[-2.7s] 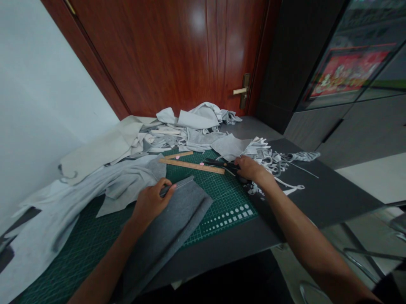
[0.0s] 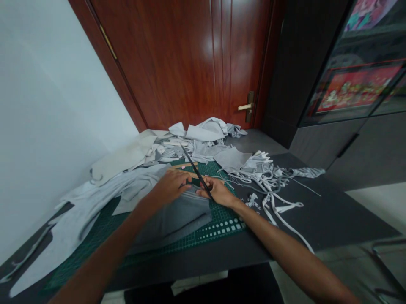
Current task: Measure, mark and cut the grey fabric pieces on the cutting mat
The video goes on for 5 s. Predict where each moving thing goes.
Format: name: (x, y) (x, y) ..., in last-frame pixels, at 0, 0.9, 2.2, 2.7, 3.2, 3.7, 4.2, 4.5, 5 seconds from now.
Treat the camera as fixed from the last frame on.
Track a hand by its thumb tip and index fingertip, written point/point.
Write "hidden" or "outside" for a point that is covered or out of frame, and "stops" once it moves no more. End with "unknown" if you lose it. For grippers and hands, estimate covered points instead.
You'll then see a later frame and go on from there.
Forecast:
black tailor's scissors: (199, 176) (197, 190) (259, 242) (254, 242) (248, 241) (242, 240) stops
dark grey folded fabric piece: (173, 220) (166, 234) (176, 238) (174, 243) stops
left hand: (192, 187)/(192, 189) (193, 253)/(194, 262) (213, 211)/(207, 221) (211, 214)/(209, 220) (214, 216)/(212, 220) stops
right hand: (194, 197)/(203, 190) (202, 207)/(205, 204) (293, 277)/(272, 252) unknown

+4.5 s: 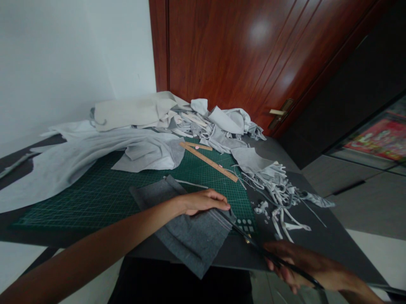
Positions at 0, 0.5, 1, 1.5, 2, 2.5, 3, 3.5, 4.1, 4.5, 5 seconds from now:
right hand: (277, 272)/(269, 273) (276, 274)/(270, 274) (278, 279)/(268, 274) (269, 264)/(267, 272) (269, 266)/(262, 262) (267, 265)/(270, 270) (267, 268)/(275, 275) (263, 268)/(275, 274) (264, 257)/(275, 272) (260, 262)/(278, 273) (262, 269)/(276, 275)

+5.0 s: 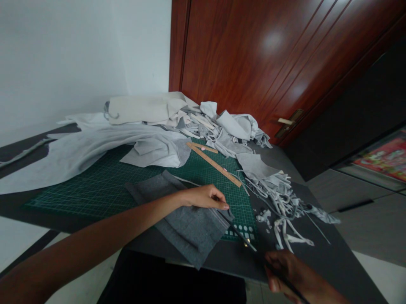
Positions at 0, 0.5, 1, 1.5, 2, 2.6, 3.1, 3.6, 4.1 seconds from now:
black tailor's scissors: (251, 247) (252, 250) (254, 250) (251, 245) (247, 241) (246, 240) (246, 240) (246, 240) (243, 237)
left hand: (232, 211)/(225, 214) (232, 210)/(225, 213) (231, 209)/(226, 213) (231, 207)/(227, 213) (232, 208)/(227, 214) (230, 206)/(227, 212) (230, 206)/(227, 212) (225, 209)/(225, 209) (219, 198)/(219, 203)
right hand: (261, 279)/(275, 287) (263, 280)/(271, 284) (267, 287)/(272, 284) (260, 270)/(270, 278) (266, 265)/(265, 274) (257, 259)/(263, 272) (257, 262)/(263, 271) (263, 260)/(265, 274) (261, 263)/(262, 272)

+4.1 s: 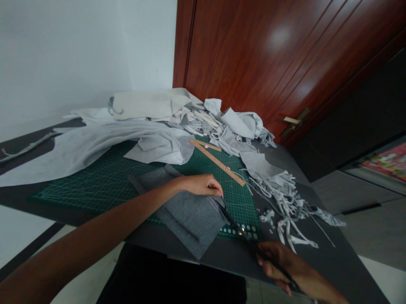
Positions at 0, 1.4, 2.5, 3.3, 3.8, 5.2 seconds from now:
black tailor's scissors: (246, 236) (245, 235) (247, 244) (246, 235) (238, 228) (238, 227)
right hand: (264, 263)/(265, 272) (256, 262)/(265, 269) (261, 276)/(263, 277) (261, 258)/(260, 266) (249, 253)/(251, 256) (248, 252)/(251, 255)

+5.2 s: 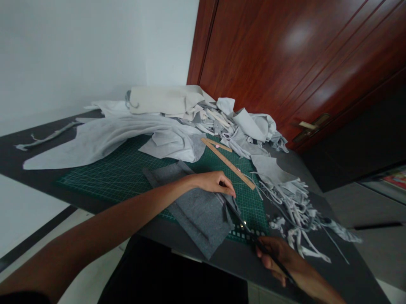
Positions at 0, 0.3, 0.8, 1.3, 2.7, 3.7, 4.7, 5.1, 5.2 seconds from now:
black tailor's scissors: (247, 230) (247, 229) (246, 227) (237, 191) (237, 186) stops
dark grey folded fabric piece: (192, 207) (192, 207) (191, 204) (191, 185) stops
left hand: (236, 198)/(235, 201) (237, 197)/(235, 200) (217, 199)/(225, 191) (204, 167)/(205, 166) (212, 164)/(201, 168) (211, 165)/(203, 170) stops
right hand: (258, 256)/(259, 260) (261, 258)/(260, 262) (257, 256)/(261, 260) (247, 202)/(255, 206) (249, 199)/(254, 202) stops

